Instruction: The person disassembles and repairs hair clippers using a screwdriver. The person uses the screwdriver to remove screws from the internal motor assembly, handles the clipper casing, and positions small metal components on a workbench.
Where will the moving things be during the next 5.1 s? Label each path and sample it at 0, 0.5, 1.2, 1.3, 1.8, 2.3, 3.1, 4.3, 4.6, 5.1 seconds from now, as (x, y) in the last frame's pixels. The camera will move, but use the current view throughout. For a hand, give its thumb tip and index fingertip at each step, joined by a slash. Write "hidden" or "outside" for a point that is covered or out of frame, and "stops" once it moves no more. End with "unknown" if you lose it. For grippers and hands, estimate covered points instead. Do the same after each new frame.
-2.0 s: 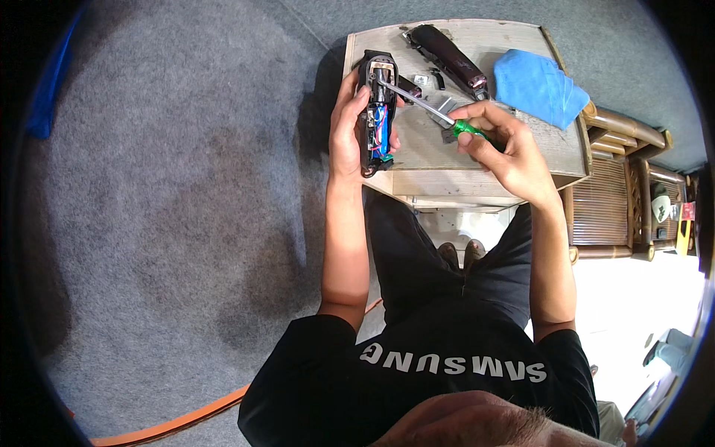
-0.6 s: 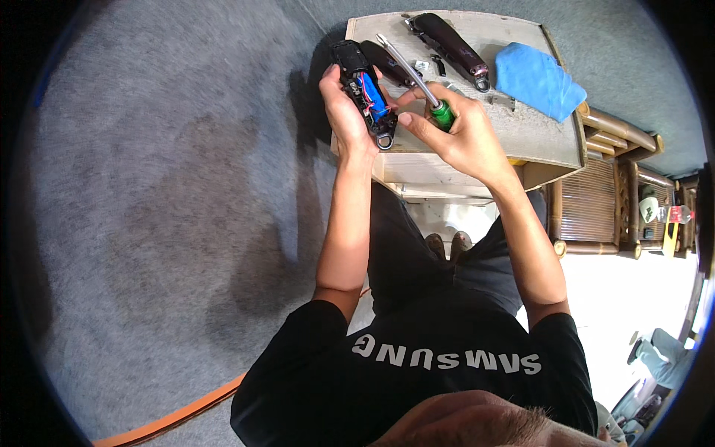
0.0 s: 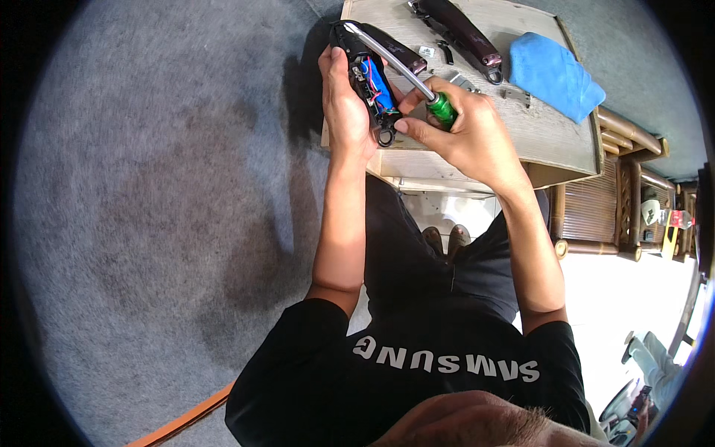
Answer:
green-handled screwdriver: (420, 85) (406, 93) (393, 98) (392, 100) (392, 97) (391, 100) (397, 96) (391, 105) stops
left hand: (330, 53)/(371, 53) (328, 51)/(368, 53) (335, 46)/(365, 47) (336, 47)/(366, 48) (340, 47)/(370, 47) (330, 49)/(366, 49) (336, 47)/(370, 49) (344, 47)/(371, 48) stops

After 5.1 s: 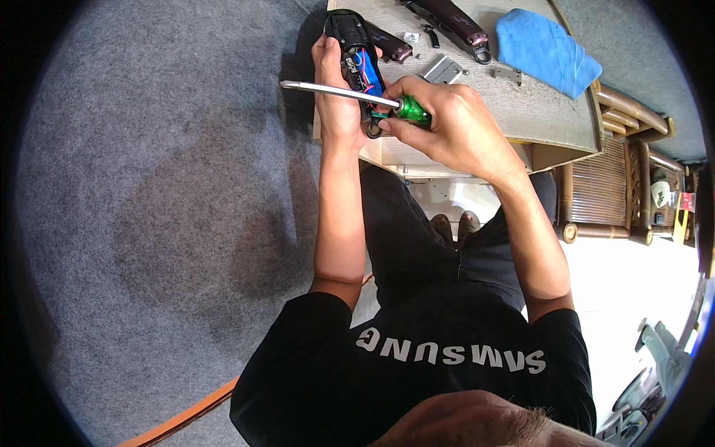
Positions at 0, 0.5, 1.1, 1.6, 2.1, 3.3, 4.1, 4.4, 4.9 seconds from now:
opened black hair clipper with blue battery: (359, 69) (359, 69) (359, 70) (361, 70) (367, 70) stops
green-handled screwdriver: (377, 99) (376, 98) (377, 99) (377, 99) (389, 98) (395, 91) (388, 102) (388, 111) (384, 101)
left hand: (326, 41)/(355, 40) (325, 41)/(357, 39) (325, 44)/(351, 41) (328, 43)/(362, 42) (335, 40)/(361, 36) (338, 38)/(361, 37) (342, 36)/(367, 36) (346, 35)/(370, 35) (340, 36)/(368, 38)

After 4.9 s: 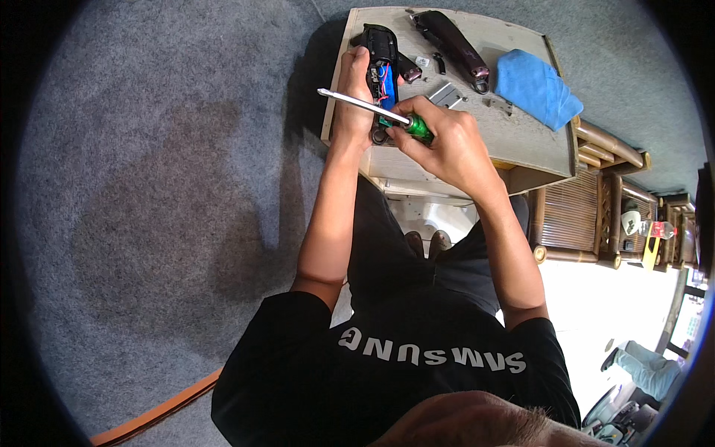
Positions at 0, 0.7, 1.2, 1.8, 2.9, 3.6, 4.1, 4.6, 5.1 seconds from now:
green-handled screwdriver: (391, 114) (390, 116) (393, 115) (403, 98) (388, 110) (386, 117) (378, 123) stops
left hand: (361, 49)/(384, 55) (358, 49)/(381, 55) (351, 53)/(373, 56) (357, 58)/(398, 69) (361, 60)/(384, 61) stops

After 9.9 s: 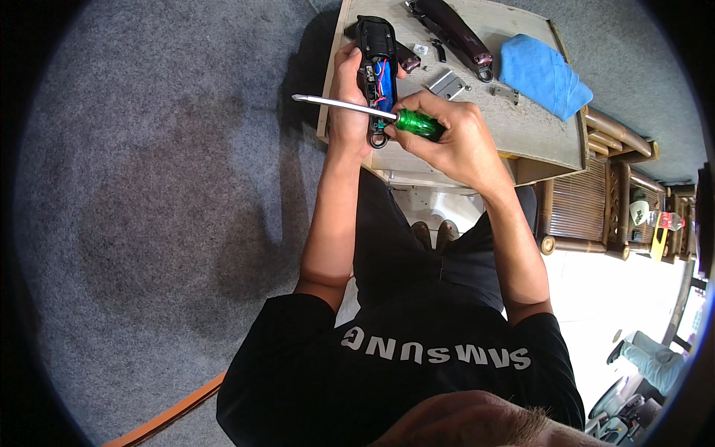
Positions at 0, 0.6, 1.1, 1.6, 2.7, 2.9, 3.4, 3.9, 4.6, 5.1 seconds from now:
opened black hair clipper with blue battery: (379, 78) (374, 71) (367, 66) (370, 57) (382, 58) (381, 58) (379, 59) (389, 63) stops
green-handled screwdriver: (380, 113) (385, 99) (396, 82) (410, 74) (449, 71) (449, 70) (442, 71) (449, 68) (461, 68) (450, 71)
left hand: (351, 50)/(381, 49) (368, 63)/(377, 41) (369, 80)/(368, 38) (387, 86)/(365, 34) (408, 104)/(381, 37) (412, 107)/(382, 37) (408, 105)/(375, 38) (413, 111)/(381, 35) (405, 118)/(391, 32) (397, 121)/(391, 37)
right hand: (403, 133)/(399, 117) (405, 127)/(403, 111) (398, 116)/(415, 96) (398, 112)/(431, 101) (417, 112)/(435, 103) (418, 114)/(436, 103) (417, 119)/(438, 107) (420, 113)/(440, 103) (427, 108)/(443, 96) (424, 114)/(438, 100)

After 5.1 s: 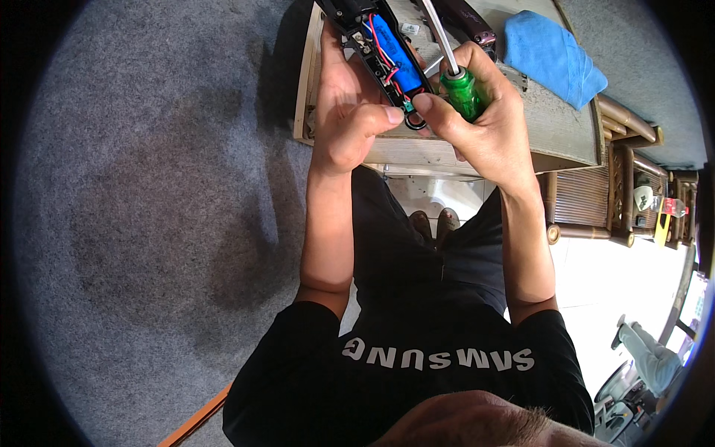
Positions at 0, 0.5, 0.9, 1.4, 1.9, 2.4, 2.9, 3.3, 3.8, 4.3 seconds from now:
green-handled screwdriver: (448, 53) (441, 52) (443, 49) (448, 43) (455, 32) (454, 37) (446, 42) (439, 47) stops
left hand: (385, 116)/(374, 15) (392, 111)/(370, 11) (397, 104)/(357, 1) (393, 107)/(383, 15) (395, 99)/(381, 12) (394, 101)/(384, 16) (392, 102)/(386, 19) (393, 103)/(375, 12) (395, 105)/(366, 4) (400, 102)/(361, 4)
right hand: (418, 105)/(434, 87) (421, 103)/(438, 87) (424, 102)/(435, 85) (421, 96)/(436, 86) (427, 83)/(438, 84) (423, 85)/(435, 84) (419, 94)/(429, 85) (416, 103)/(430, 90) stops

